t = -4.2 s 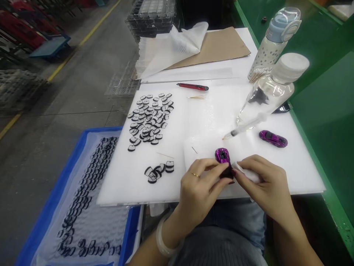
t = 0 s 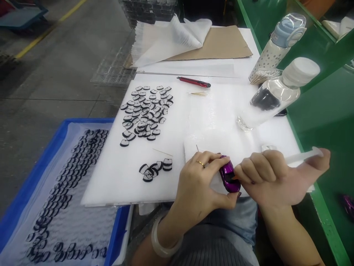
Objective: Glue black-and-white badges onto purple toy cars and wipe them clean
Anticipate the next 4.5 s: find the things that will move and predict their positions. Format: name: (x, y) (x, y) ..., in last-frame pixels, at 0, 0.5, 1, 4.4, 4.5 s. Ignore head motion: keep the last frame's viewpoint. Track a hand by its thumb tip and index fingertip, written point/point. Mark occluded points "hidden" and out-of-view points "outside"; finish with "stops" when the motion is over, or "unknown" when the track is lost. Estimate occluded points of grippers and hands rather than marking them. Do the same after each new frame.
purple toy car: (229, 175) (229, 175) (229, 175) (225, 165) (225, 165)
white wiping tissue: (268, 148) (268, 148) (268, 148) hidden (271, 178)
glue syringe: (288, 161) (295, 169) (301, 215) (224, 134) (224, 134)
left hand: (231, 185)/(230, 160) (230, 186)/(229, 160) (231, 188)/(229, 160) (204, 181)/(216, 169) (202, 181)/(214, 171)
right hand: (347, 143)/(285, 176) (343, 147)/(285, 182) (304, 218)/(284, 219) unknown

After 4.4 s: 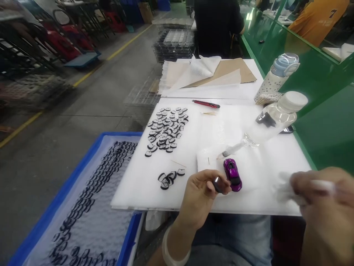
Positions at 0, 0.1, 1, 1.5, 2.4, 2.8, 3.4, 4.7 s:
purple toy car: (232, 174) (232, 174) (232, 174) (232, 174) (233, 175) (233, 174) (232, 173) (276, 170)
white wiping tissue: hidden (275, 191) (246, 197) (252, 217) (253, 185) (251, 183) (249, 182) hidden
black-and-white badge: (219, 185) (219, 186) (234, 200) (232, 202) (233, 178) (234, 178) (234, 177) hidden
left hand: (216, 185)/(225, 179) (215, 186)/(223, 180) (233, 207)/(234, 192) (230, 207)/(237, 195) (232, 180)/(234, 170) (230, 179)/(232, 169) (229, 177)/(232, 168) (220, 191)/(226, 188)

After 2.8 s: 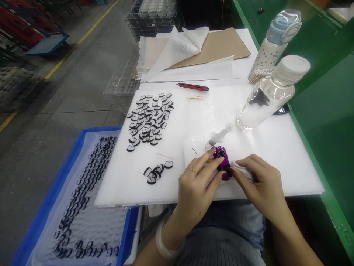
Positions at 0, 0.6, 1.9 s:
purple toy car: (223, 163) (222, 162) (270, 154)
left hand: (219, 169)/(222, 158) (219, 166)/(221, 157) (209, 182)/(215, 178)
right hand: (232, 167)/(233, 167) (230, 166)/(233, 168) (274, 160)/(283, 146)

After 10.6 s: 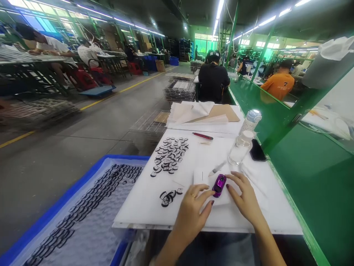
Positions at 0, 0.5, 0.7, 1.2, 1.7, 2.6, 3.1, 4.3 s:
purple toy car: (219, 185) (221, 191) (221, 190) (223, 196) (223, 194) (223, 194) (223, 194) (221, 191)
glue syringe: (218, 168) (224, 166) (252, 169) (245, 197) (257, 189) (254, 192) (255, 201) (220, 165)
left hand: (207, 200)/(216, 192) (220, 201)/(231, 184) (222, 205)/(229, 186) (225, 207)/(225, 186) (226, 202)/(225, 185) (225, 203)/(225, 185) stops
right hand: (230, 184)/(227, 176) (224, 161)/(219, 163) (254, 170)/(245, 173) (254, 203)/(251, 214) (281, 184)/(255, 200) (275, 189)/(251, 202) (272, 204)/(249, 208) (246, 159)/(237, 161)

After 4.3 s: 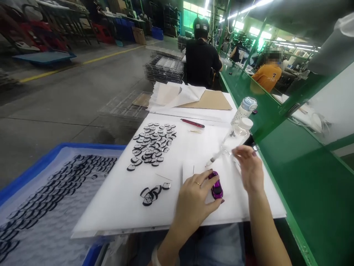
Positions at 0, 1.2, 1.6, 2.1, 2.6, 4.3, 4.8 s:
white wiping tissue: (237, 164) (265, 179) (235, 200) (222, 206) (241, 191) (246, 125) (255, 151)
clear bottle with white cap: (236, 135) (236, 135) (236, 135) (236, 135) (236, 135) (237, 140) (260, 135)
black-and-white badge: hidden (167, 187) (201, 208) (204, 211) (206, 207) hidden hidden
left hand: (216, 195)/(218, 176) (172, 190)/(171, 183) (197, 204)/(207, 201) (202, 213)/(203, 201) (203, 205)/(206, 198) unknown
right hand: (245, 150)/(233, 152) (273, 159)/(275, 168) (229, 203)/(230, 206) (224, 211)/(221, 214) (245, 191)/(241, 193) (244, 127)/(246, 122) (268, 134)/(267, 137)

